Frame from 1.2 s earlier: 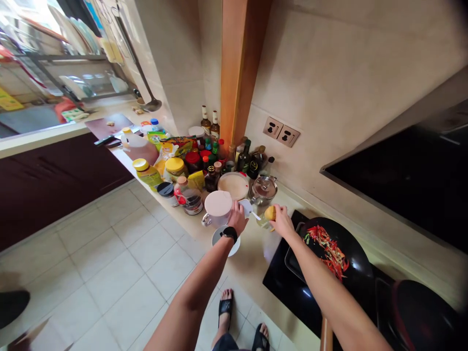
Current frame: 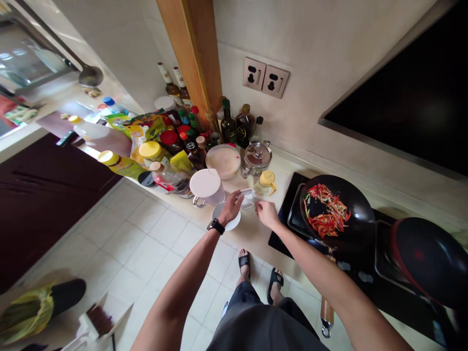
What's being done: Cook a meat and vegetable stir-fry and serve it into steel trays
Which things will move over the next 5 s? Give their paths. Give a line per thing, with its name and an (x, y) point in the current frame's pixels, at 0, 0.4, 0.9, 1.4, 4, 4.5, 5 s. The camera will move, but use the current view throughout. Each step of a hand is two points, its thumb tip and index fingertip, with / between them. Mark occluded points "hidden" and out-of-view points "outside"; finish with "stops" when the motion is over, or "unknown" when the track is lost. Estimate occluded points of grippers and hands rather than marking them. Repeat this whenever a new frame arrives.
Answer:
black wok with wooden handle: (337, 213) (337, 213) (337, 213) (337, 213) (363, 225) (344, 221) (341, 223)
metal spatula with wooden handle: hidden hidden outside outside hidden outside (391, 254)
small white spoon: (252, 202) (255, 202) (302, 214) (371, 231) hidden (260, 195) (260, 195)

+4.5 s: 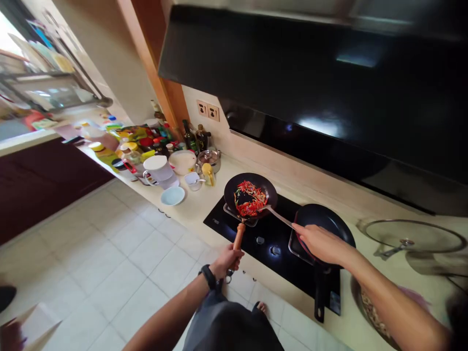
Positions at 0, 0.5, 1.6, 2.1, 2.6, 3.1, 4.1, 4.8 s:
metal spatula with wooden handle: (276, 214) (248, 196) (260, 205) (270, 208) (266, 197) (266, 192) (265, 198) (264, 203)
left hand: (245, 252)/(239, 250) (240, 254)/(236, 250) (236, 248)/(237, 245) (261, 256)/(261, 258) unknown
right hand: (302, 235)/(290, 227) (257, 209)/(257, 202) (275, 219)/(272, 217) (286, 220)/(282, 221) (276, 207)/(273, 204) (274, 204)/(271, 199) (275, 207)/(273, 206) (278, 215)/(275, 211)

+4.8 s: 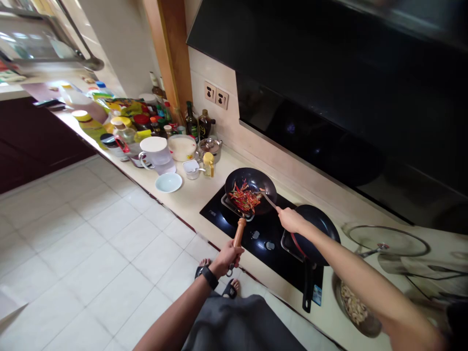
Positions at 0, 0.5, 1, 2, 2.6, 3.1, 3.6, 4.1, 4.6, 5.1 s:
metal spatula with wooden handle: (270, 201) (264, 197) (257, 211) (251, 199) (277, 206) (282, 206) (271, 204) (258, 205) (261, 193) (257, 209)
left hand: (246, 250)/(240, 248) (243, 252)/(237, 248) (241, 252)/(236, 248) (237, 251)/(230, 248) (254, 256)/(248, 259) unknown
right hand: (281, 214)/(277, 210) (269, 205)/(265, 204) (269, 222)/(269, 225) (257, 210)/(255, 205) (283, 223)/(278, 216) (291, 225)/(285, 218) (286, 218)/(282, 216) (268, 220)/(266, 220) (262, 202)/(261, 201) (268, 219)/(267, 223)

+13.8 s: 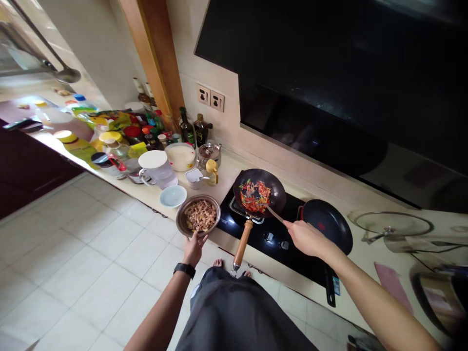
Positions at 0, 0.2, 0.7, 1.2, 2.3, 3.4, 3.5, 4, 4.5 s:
metal spatula with wooden handle: (274, 214) (268, 209) (273, 213) (262, 205) (268, 199) (268, 210) (268, 199) (270, 190) (274, 213)
left hand: (199, 232)/(196, 229) (214, 233)/(215, 236) unknown
right hand: (288, 231)/(280, 225) (279, 222)/(275, 217) (287, 232)/(279, 227) (273, 221)/(268, 212) (278, 210)/(273, 203) (284, 221)/(277, 217) (274, 209)/(270, 204) (276, 204)/(273, 198) (291, 223)/(282, 219)

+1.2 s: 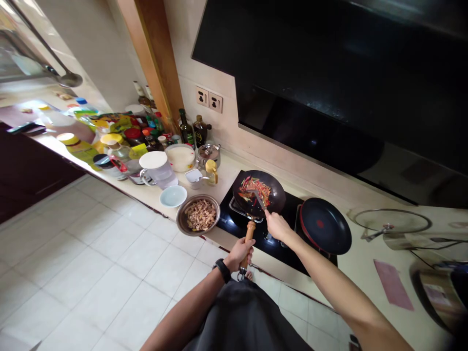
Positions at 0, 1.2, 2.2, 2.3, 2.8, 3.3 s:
metal spatula with wooden handle: (261, 203) (267, 197) (267, 208) (267, 198) (268, 189) (272, 211)
right hand: (272, 219)/(267, 210) (277, 208)/(272, 201) (282, 218)/(276, 215) (273, 207)/(269, 203) (275, 202)/(271, 196) (289, 221)/(281, 217)

